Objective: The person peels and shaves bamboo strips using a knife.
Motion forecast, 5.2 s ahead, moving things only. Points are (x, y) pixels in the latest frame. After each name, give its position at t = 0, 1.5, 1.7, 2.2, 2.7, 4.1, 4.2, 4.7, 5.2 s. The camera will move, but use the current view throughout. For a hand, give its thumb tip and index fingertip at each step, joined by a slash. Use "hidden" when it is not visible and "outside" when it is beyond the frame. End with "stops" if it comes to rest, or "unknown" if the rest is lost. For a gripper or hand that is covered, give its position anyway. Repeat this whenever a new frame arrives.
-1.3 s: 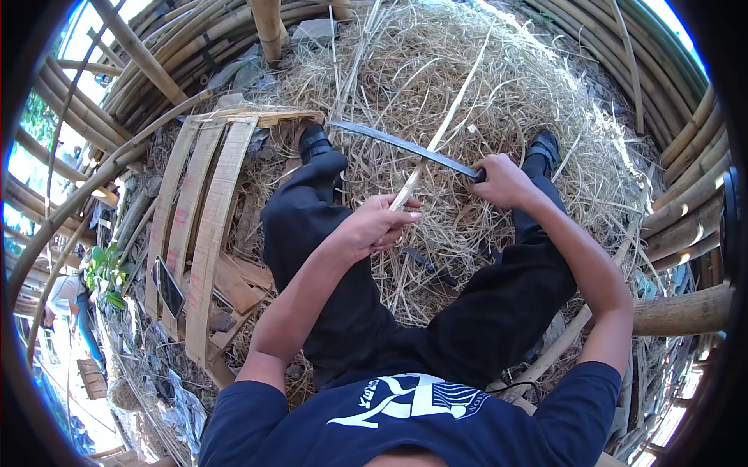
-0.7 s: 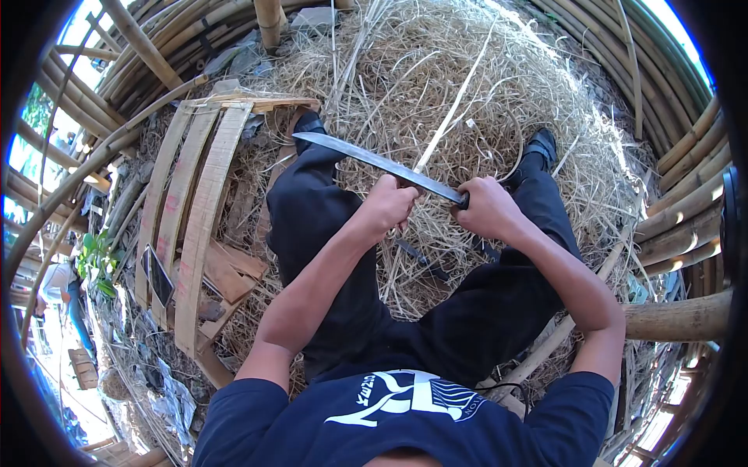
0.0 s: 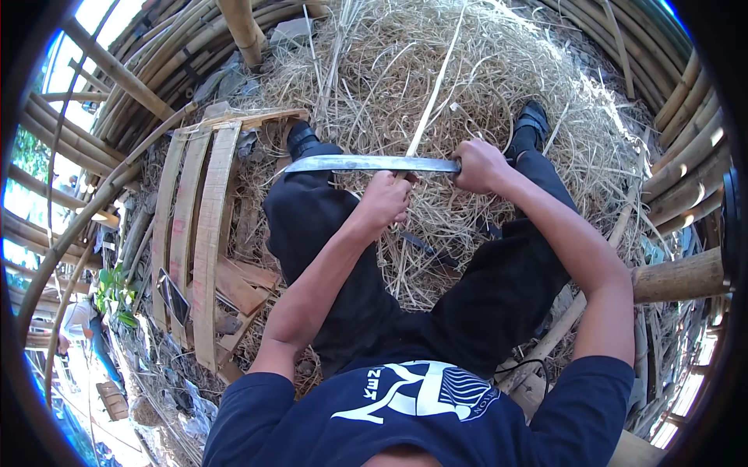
long steel knife: (383, 163) (379, 160) (379, 158) (383, 159) (433, 121) (384, 181) (385, 176) stops
thin pale bamboo strip: (432, 99) (424, 105) (428, 98) (430, 109) (431, 115) (435, 124) stops
left hand: (415, 185)/(416, 182) (405, 179)/(403, 189) (404, 177)/(399, 195) (406, 181)/(401, 200) (404, 200)/(397, 210) (416, 200)/(411, 214) (415, 201)/(411, 212) (411, 189)/(404, 199) (416, 191)/(411, 200)
right hand: (462, 177)/(468, 171) (455, 191)/(457, 182) (455, 194)/(455, 185) (460, 179)/(468, 175) (486, 160)/(494, 159) (458, 200)/(465, 195) (461, 193)/(466, 186) (455, 202)/(464, 200) (461, 192)/(466, 187)

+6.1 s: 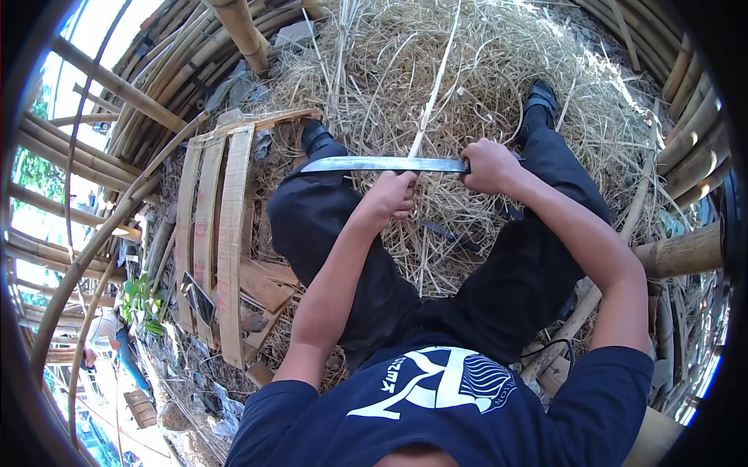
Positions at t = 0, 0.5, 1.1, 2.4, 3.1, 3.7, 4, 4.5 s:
long steel knife: (392, 165) (396, 131) (392, 126) (390, 92) (389, 90) (376, 103) (398, 89) (422, 65)
thin pale bamboo strip: (435, 91) (433, 81) (427, 79) (422, 49) (426, 54) (426, 54) (430, 59) (431, 76)
left hand: (417, 172)/(407, 184) (410, 163)/(408, 178) (397, 166)/(385, 171) (397, 115)/(385, 126) (402, 123)/(394, 136) (403, 125)/(396, 138) (408, 128)/(400, 140) (399, 156)/(392, 171)
right hand: (472, 173)/(475, 168) (470, 163)/(476, 159) (464, 157)/(472, 154) (459, 119)/(465, 119) (455, 116)/(462, 116) (448, 122)/(453, 120) (460, 106)/(467, 104) (475, 93)/(482, 92)

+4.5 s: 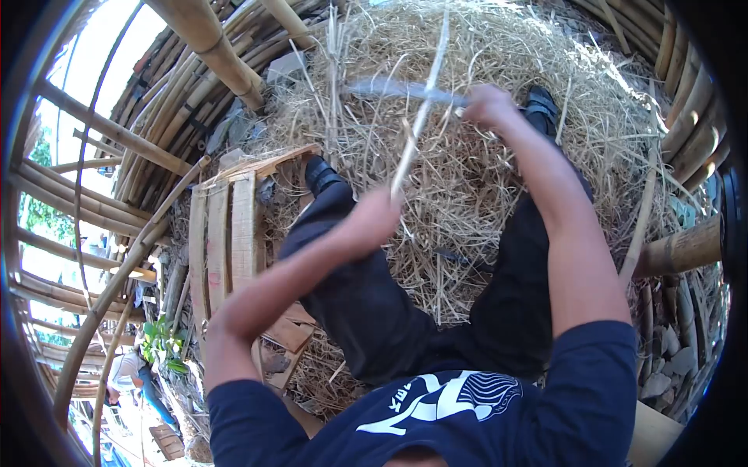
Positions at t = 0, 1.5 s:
long steel knife: (415, 91) (415, 186)
left hand: (402, 194)/(397, 210) (430, 204)/(429, 217)
right hand: (473, 114)/(479, 110) (483, 186)/(485, 177)

